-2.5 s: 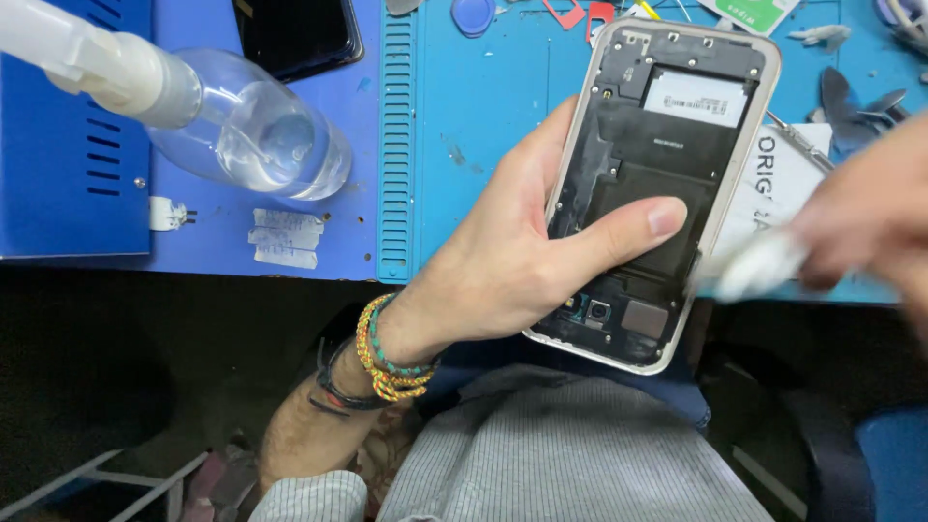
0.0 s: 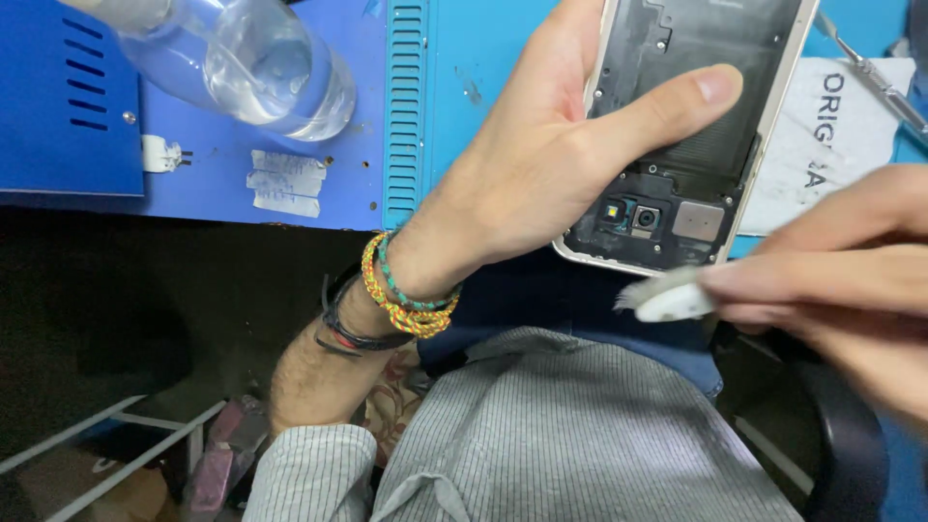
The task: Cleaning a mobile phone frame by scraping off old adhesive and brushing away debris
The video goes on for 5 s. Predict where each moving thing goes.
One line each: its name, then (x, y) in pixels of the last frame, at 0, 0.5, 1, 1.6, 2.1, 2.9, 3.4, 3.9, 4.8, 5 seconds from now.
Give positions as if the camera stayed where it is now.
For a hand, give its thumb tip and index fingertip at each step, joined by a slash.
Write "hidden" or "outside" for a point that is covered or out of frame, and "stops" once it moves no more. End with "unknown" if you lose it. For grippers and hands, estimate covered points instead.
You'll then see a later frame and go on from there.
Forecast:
phone with back cover removed: (693, 94) (593, 58) (418, 189) (433, 194) (405, 175) (422, 157) (440, 165) (664, 107) (735, 188) (713, 199)
white padded envelope: (819, 145) (819, 145) (819, 145) (758, 138) (688, 148) (756, 87) (712, 140) (680, 141) stops
metal spudger: (876, 81) (876, 81) outside outside stops
left hand: (722, 78)/(730, 34) (629, 17)/outside (469, 162)/(459, 67) (460, 172)/(460, 69) (451, 158)/(437, 57) (488, 153)/(475, 47) (477, 153)/(471, 44) (711, 174)/(687, 27) (800, 396)/(823, 299) (915, 427)/outside

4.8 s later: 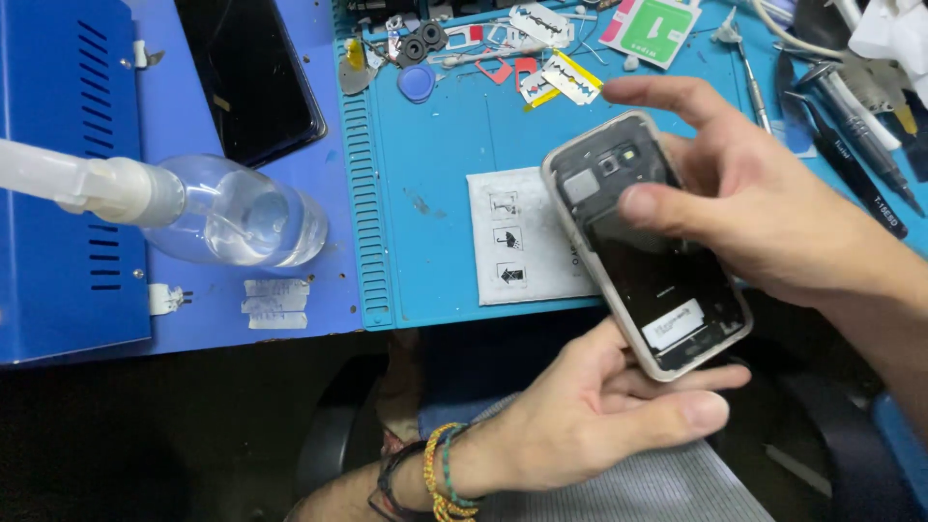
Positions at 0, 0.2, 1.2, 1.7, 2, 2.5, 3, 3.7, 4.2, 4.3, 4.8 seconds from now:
phone with back cover removed: (647, 246) (635, 256) (596, 243) (592, 205) stops
clear spray bottle: (210, 210) (210, 210) (210, 210) (210, 210) (210, 210) (210, 210) (318, 298) (363, 461) (361, 462) (356, 463) (370, 458)
left hand: (710, 414)/(723, 328) (792, 422)/(818, 340) (620, 301)/(598, 170) (596, 301)/(600, 233) outside/(822, 492) outside outside/(187, 475) outside/(151, 469) outside/(151, 499) outside/(175, 466) outside/(179, 460)
right hand: (619, 203)/(597, 94) (547, 310)/(504, 174) outside unknown

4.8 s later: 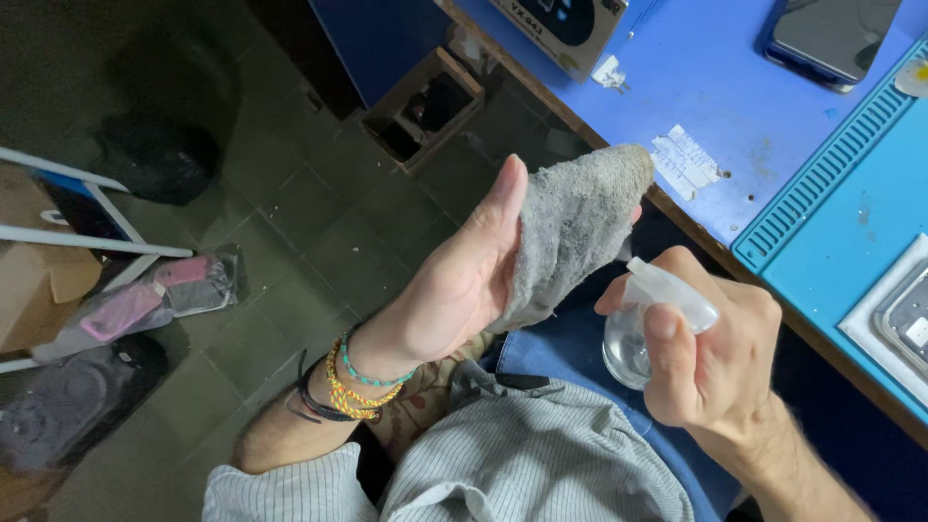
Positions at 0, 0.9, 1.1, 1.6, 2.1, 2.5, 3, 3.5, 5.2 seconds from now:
gray cleaning cloth: (570, 232) (702, 327) (741, 408) outside outside outside outside outside outside
clear spray bottle: (648, 328) (762, 125) stops
left hand: (510, 172)/(630, 187) (832, 264)/(641, 341) outside/(873, 362) outside outside outside outside outside outside
right hand: (665, 313)/(605, 306) (877, 290)/(926, 187) (912, 370)/(773, 292) outside outside outside outside outside outside

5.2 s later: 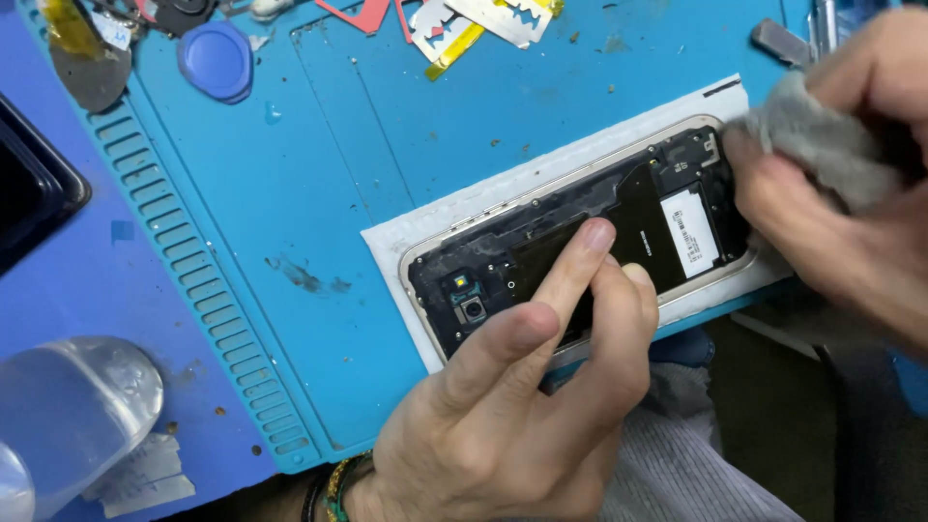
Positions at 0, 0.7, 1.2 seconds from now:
gray cleaning cloth: (826, 142) (829, 215) (784, 137)
left hand: (648, 285)/(647, 295) (653, 293)/(665, 289) (653, 304)/(664, 281)
right hand: (720, 111)/(774, 119) (730, 224)/(801, 250) (745, 193)/(820, 229)

